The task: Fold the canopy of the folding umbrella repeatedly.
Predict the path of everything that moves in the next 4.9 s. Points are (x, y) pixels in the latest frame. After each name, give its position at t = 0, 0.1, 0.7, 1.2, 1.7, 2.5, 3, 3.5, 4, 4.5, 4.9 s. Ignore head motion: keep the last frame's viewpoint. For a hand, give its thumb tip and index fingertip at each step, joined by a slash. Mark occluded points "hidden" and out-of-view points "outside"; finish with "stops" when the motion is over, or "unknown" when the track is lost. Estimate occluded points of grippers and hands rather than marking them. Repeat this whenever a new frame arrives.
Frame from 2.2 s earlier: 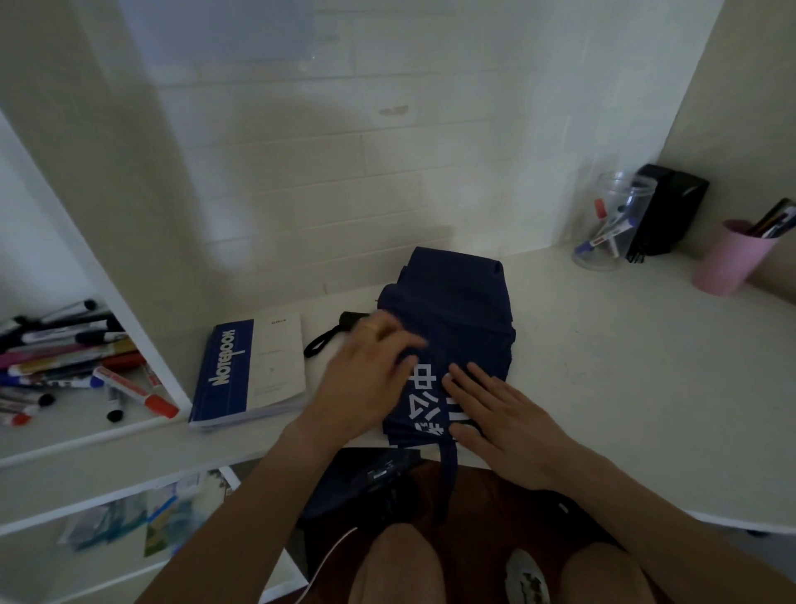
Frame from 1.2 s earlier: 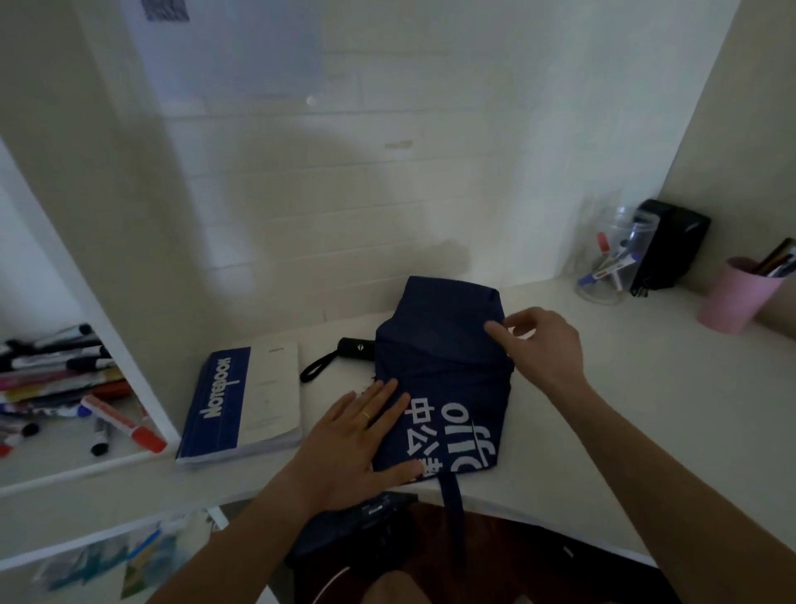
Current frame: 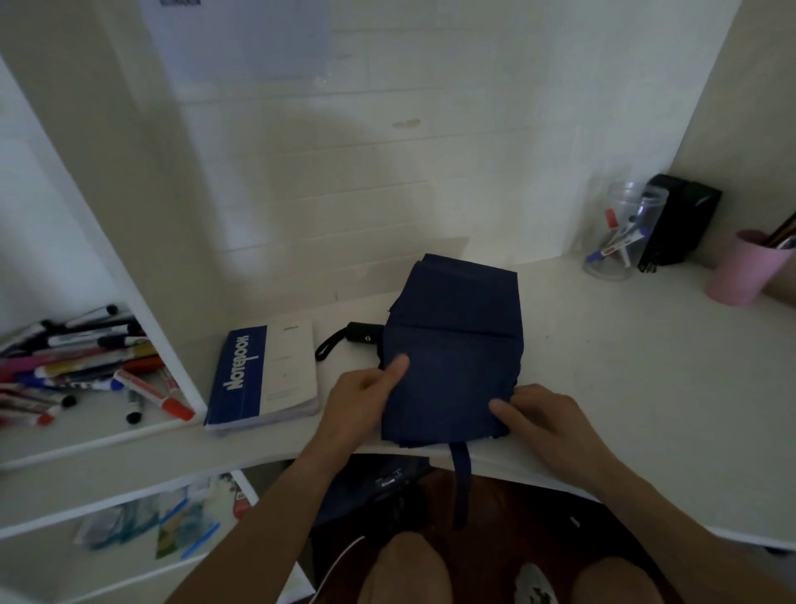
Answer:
navy blue folding umbrella: (450, 349) (451, 349) (453, 347) (453, 349) (453, 343) (449, 344) (446, 343) (447, 359) (448, 363) stops
left hand: (403, 349)/(400, 388) (401, 382)/(379, 416) (409, 401)/(446, 364) (413, 408)/(441, 375) (448, 370)/(444, 375) (434, 426)/(438, 383) (437, 434)/(439, 380) (436, 430)/(426, 395) (402, 401)/(405, 372) (397, 402)/(402, 379) (397, 418)/(400, 381)
right hand: (493, 403)/(516, 435) (495, 399)/(515, 431) (501, 422)/(494, 388) (455, 410)/(453, 361) (451, 415)/(449, 359) (519, 313)/(535, 304) (491, 278)/(511, 252) (499, 429)/(485, 395) (505, 428)/(493, 398) (507, 439)/(496, 412) (502, 445)/(496, 443)

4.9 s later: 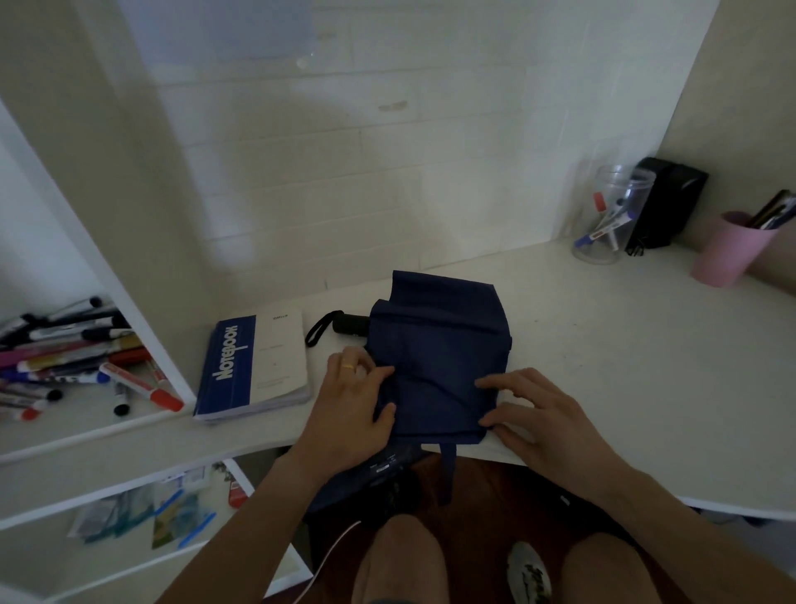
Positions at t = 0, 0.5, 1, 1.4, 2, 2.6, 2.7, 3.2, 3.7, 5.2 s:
navy blue folding umbrella: (437, 352) (435, 347) (443, 332) (446, 331) (443, 343) (447, 353) stops
left hand: (388, 403)/(390, 367) (430, 402)/(437, 363) (434, 400)/(403, 339) (435, 398)/(404, 337) (435, 397)/(410, 349) (407, 343)/(392, 344) (408, 366)/(393, 341) (406, 393)/(410, 354) (407, 377)/(406, 355) (446, 414)/(453, 359)
right hand: (492, 426)/(485, 425) (451, 359)/(435, 351) (453, 374)/(451, 329) (486, 276)/(496, 270) (493, 381)/(487, 354) (490, 408)/(482, 376) (491, 409)/(484, 377) (498, 362)/(498, 350) (489, 380)/(485, 360) (458, 383)/(457, 342)

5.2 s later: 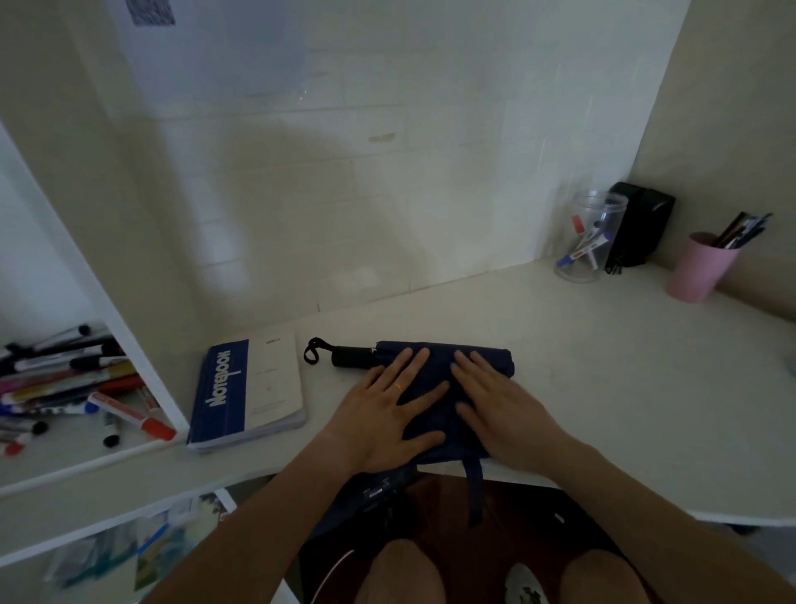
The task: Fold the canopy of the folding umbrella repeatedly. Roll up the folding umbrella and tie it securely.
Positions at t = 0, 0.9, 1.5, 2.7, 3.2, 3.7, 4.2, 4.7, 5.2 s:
navy blue folding umbrella: (440, 379) (444, 380) (441, 384) (451, 384) (449, 390) (456, 392) (453, 395) (456, 406) (459, 414)
left hand: (442, 434)/(447, 379) (450, 440)/(450, 387) (449, 443)/(449, 390) (458, 436)/(448, 399) (430, 376)/(438, 349) (432, 377)/(438, 351) (427, 397)/(433, 368) (435, 409)/(435, 382) (456, 413)/(457, 382)
right hand: (453, 402)/(450, 362) (459, 446)/(457, 393) (458, 351)/(457, 344) (483, 378)/(471, 364) (521, 412)/(507, 379) (523, 455)/(517, 454) (486, 379)/(475, 366) (491, 400)/(491, 387) (496, 422)/(484, 389)

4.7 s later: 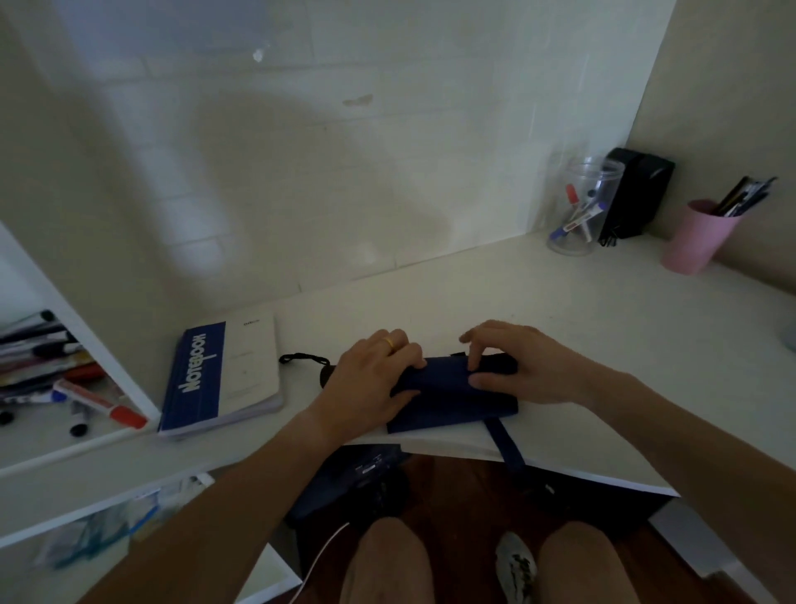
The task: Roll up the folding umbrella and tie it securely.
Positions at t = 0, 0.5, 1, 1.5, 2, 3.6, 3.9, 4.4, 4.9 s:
navy blue folding umbrella: (438, 387) (441, 395) (455, 390) (482, 397) (483, 400) (524, 287) (545, 269) (550, 252) (574, 233)
left hand: (416, 391)/(417, 363) (437, 395)/(439, 362) (454, 407)/(447, 376) (476, 415)/(478, 393) (478, 420)/(478, 394) (547, 39)/(496, 131) (632, 108)/(609, 143) (687, 200)/(657, 227) (740, 186)/(661, 264)
right hand: (473, 381)/(474, 367) (479, 403)/(467, 369) (530, 472)/(510, 443) (524, 416)/(515, 405) (518, 382)/(511, 361) (652, 329)/(680, 207) (567, 398)/(581, 349) (620, 358)/(561, 424) (664, 380)/(588, 428)

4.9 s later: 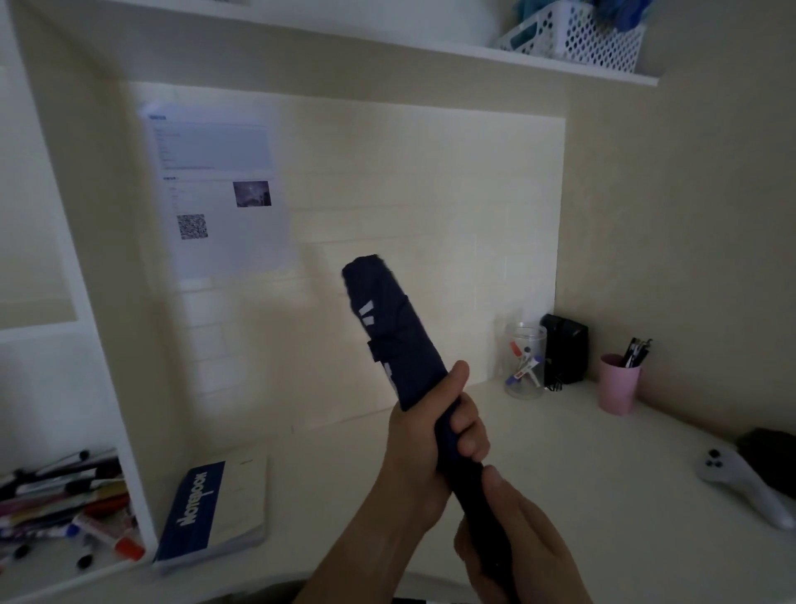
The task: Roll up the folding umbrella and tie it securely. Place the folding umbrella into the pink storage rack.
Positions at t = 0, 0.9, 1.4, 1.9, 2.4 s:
navy blue folding umbrella: (423, 392) outside outside outside outside
left hand: (482, 372)/(462, 407) outside outside outside outside
right hand: (477, 472)/(445, 506) outside outside outside outside

